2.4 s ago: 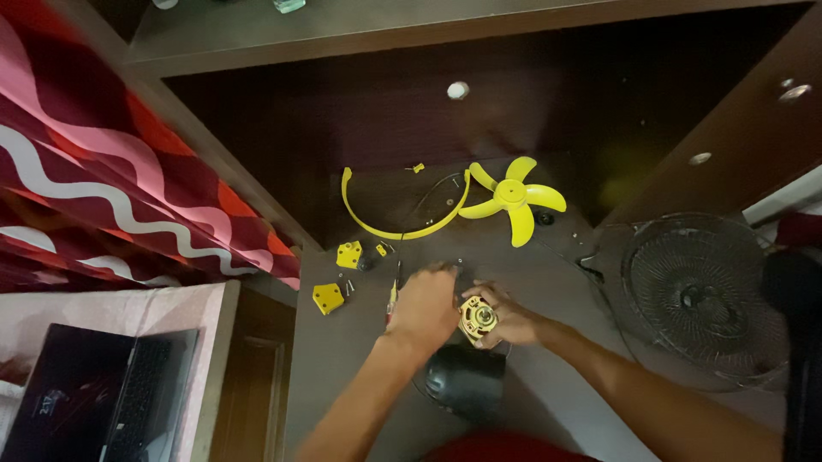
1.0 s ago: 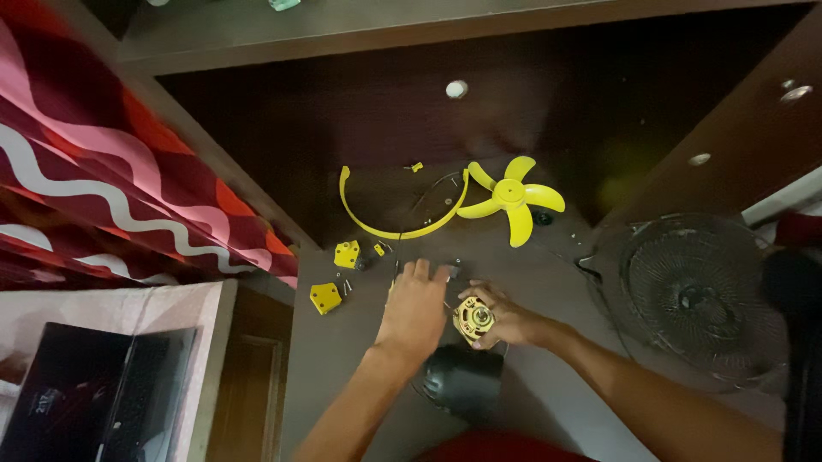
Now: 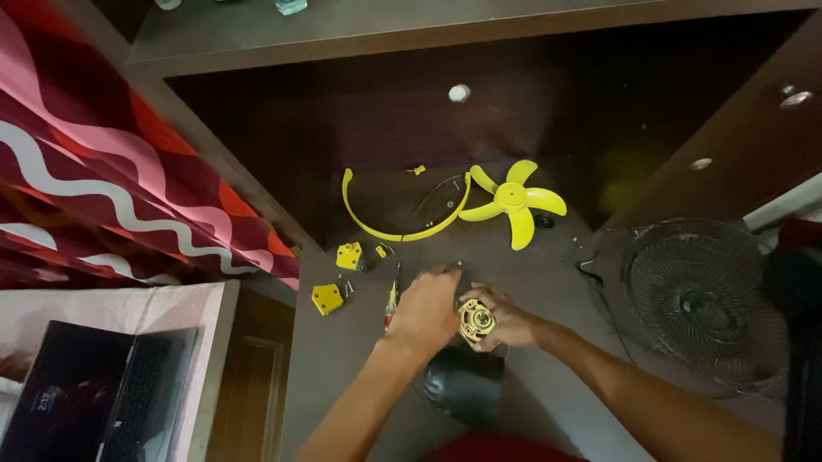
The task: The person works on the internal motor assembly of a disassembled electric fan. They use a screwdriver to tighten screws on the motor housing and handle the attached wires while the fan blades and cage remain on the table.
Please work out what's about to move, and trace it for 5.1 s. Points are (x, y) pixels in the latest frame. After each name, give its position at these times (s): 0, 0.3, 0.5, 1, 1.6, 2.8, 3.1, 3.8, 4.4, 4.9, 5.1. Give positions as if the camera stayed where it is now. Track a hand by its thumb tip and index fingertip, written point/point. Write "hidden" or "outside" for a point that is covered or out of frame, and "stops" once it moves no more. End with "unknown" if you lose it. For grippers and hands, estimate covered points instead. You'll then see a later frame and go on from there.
left hand: (447, 303)/(454, 277) (456, 296)/(440, 307) (450, 309)/(446, 294) (470, 300)/(449, 279) (450, 311)/(452, 276) (450, 298)/(448, 275) (451, 292)/(438, 277) (437, 307)/(433, 282) (431, 316)/(433, 297) (435, 302)/(429, 296) (428, 302)/(433, 291)

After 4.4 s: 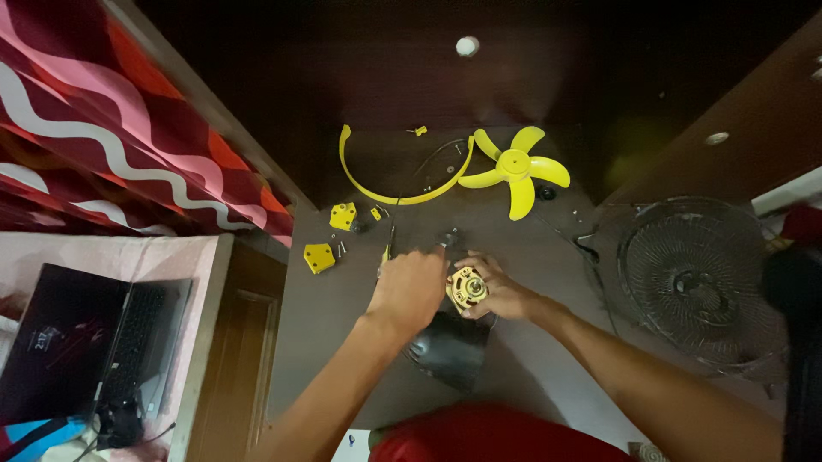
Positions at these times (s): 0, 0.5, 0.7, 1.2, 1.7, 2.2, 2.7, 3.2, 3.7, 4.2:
left hand: (427, 285)/(431, 266) (433, 271)/(426, 264) (425, 271)/(431, 260) (438, 273)/(439, 253) (448, 257)/(426, 257) (432, 277)/(439, 243) (429, 272)/(429, 253) (435, 266)/(435, 253) (424, 278)/(439, 244) (433, 272)/(438, 236)

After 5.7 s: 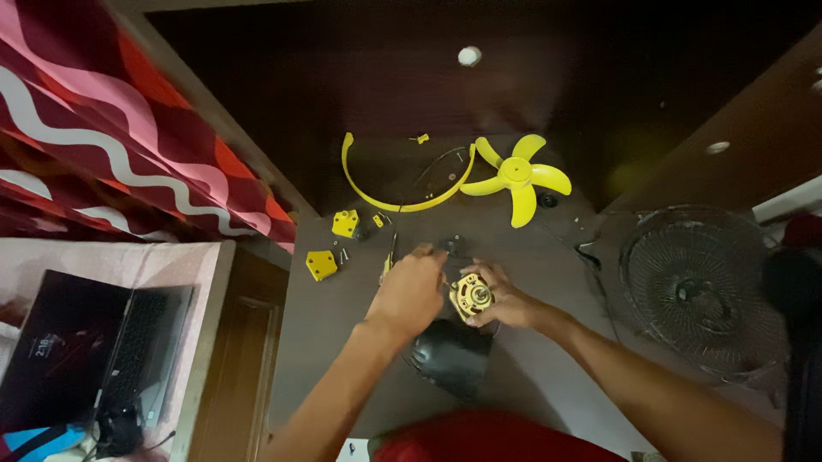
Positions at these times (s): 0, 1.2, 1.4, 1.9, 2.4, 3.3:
left hand: (437, 276)/(439, 267) (442, 270)/(429, 267) (438, 277)/(433, 260) (455, 277)/(434, 268) (437, 280)/(428, 262) (445, 275)/(432, 288)

